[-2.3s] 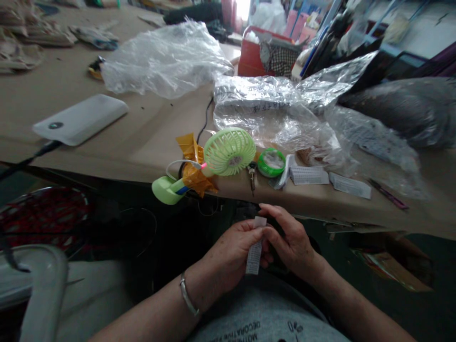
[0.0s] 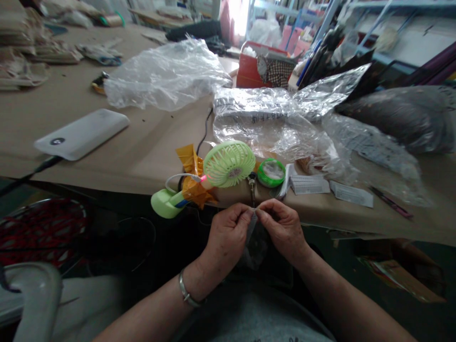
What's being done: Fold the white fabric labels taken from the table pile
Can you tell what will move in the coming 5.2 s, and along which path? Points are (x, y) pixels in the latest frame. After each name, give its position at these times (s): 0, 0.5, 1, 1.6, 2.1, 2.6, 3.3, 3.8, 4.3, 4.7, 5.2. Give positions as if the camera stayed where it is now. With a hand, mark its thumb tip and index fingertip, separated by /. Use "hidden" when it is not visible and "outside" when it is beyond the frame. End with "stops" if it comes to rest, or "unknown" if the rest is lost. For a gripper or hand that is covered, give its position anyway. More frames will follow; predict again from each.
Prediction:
white fabric label: hidden (290, 193) (298, 179) (290, 195) (273, 239) (273, 246) (271, 249) (269, 251) (268, 252) (265, 251) (261, 250)
left hand: (252, 213)/(257, 220) (251, 226)/(256, 226) (252, 232)/(257, 232) (264, 235)/(268, 239) (280, 221)/(284, 224) (280, 227)/(286, 229) (286, 233)/(288, 233) (277, 232)/(280, 235) (275, 233)/(281, 236) (278, 238)/(280, 236) (270, 228)/(273, 232)
right hand: (258, 213)/(257, 216) (283, 196)/(278, 189) (301, 188)/(297, 187) (295, 208)/(291, 208) (296, 223)/(297, 205) (309, 217)/(304, 217) (278, 262)/(272, 268) (333, 214)/(342, 196) (343, 218)/(339, 216) (275, 262)/(267, 266) (271, 262)/(267, 271)

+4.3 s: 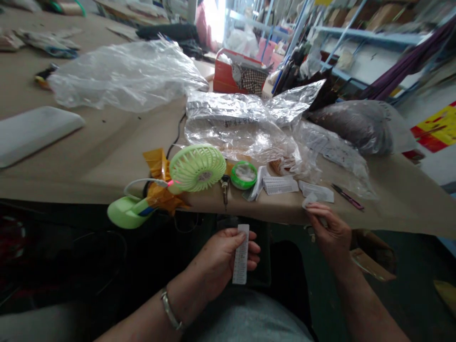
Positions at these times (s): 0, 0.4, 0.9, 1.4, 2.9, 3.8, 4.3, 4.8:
white fabric label: (241, 255) (236, 253) (233, 253) (235, 257) (229, 264) (225, 229) (225, 224) (224, 221)
left hand: (248, 235)/(254, 237) (249, 240)/(251, 238) (242, 230)/(244, 234) (243, 236)/(251, 239) (243, 246)/(247, 252) (232, 232)/(237, 237) (225, 220)/(229, 224) (222, 216)/(228, 221)
right hand: (309, 215)/(306, 213) (244, 264)/(237, 269) (242, 265)/(239, 274) (253, 244)/(250, 232) (240, 245)/(231, 230) (230, 227)/(232, 230) (230, 218)/(230, 221) (230, 214)/(229, 217)

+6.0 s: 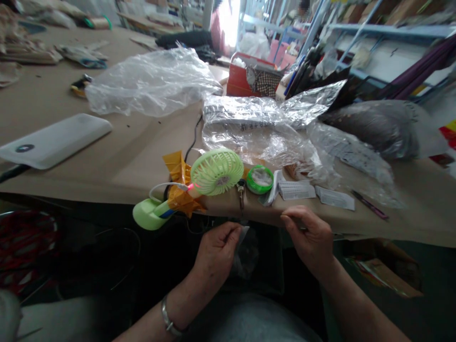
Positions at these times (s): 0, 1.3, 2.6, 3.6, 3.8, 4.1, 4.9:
white fabric label: hidden (274, 229) (264, 249) (260, 252) (251, 251) (251, 250) (258, 277)
left hand: (241, 230)/(245, 232) (275, 223)/(280, 231) (276, 236)/(274, 240) (274, 244)/(274, 243) (264, 240)/(263, 241) (262, 235)/(260, 240) (274, 258)/(275, 275)
right hand: (283, 219)/(281, 219) (282, 250)/(276, 249) (276, 266)/(266, 261) (273, 264)/(266, 266) (256, 266)/(250, 271) (255, 267)/(248, 270) (270, 266)/(256, 254)

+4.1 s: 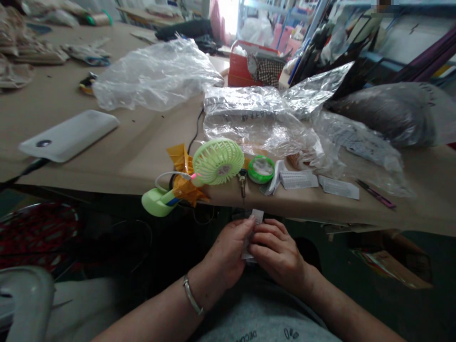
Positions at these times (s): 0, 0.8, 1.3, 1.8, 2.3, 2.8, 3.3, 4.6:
white fabric label: (252, 236) (258, 259) (257, 256) (255, 257) (249, 250) (245, 244) (243, 213) (241, 215)
left hand: (262, 221)/(260, 226) (273, 243)/(274, 258) (269, 240)/(271, 252) (270, 241)/(270, 258) (262, 236)/(264, 248) (258, 231)/(258, 245) (244, 215)/(250, 219) (240, 206)/(247, 213)
right hand: (256, 251)/(249, 254) (269, 249)/(256, 239) (274, 249)/(256, 216) (264, 244)/(251, 227) (261, 233)/(256, 215) (251, 222)/(254, 227) (247, 213)/(248, 218) (247, 205)/(247, 211)

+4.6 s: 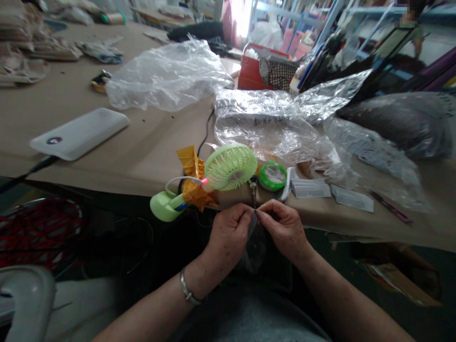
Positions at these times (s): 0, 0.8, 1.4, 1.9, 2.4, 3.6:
white fabric label: hidden hidden (290, 200) (269, 247) (267, 250) (266, 255)
left hand: (251, 214)/(257, 222) (255, 237)/(259, 231) (270, 237)/(274, 242) (279, 228)/(283, 231) (273, 232)/(279, 234) (273, 238)/(271, 241)
right hand: (258, 214)/(258, 219) (291, 212)/(291, 197) (294, 216)/(289, 218) (300, 225)/(299, 206) (308, 211)/(304, 208) (275, 267)/(268, 272)

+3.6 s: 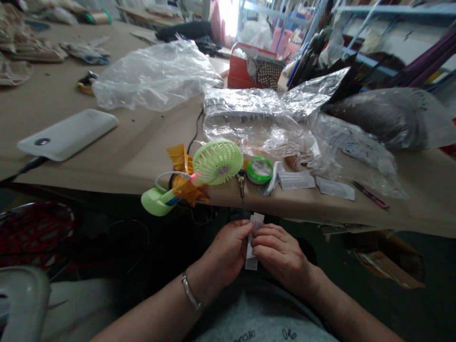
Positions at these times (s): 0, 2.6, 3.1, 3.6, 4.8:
white fabric label: (253, 242) hidden hidden (248, 271) (255, 293)
right hand: (261, 252)/(254, 257) (236, 281)/(230, 286) unknown

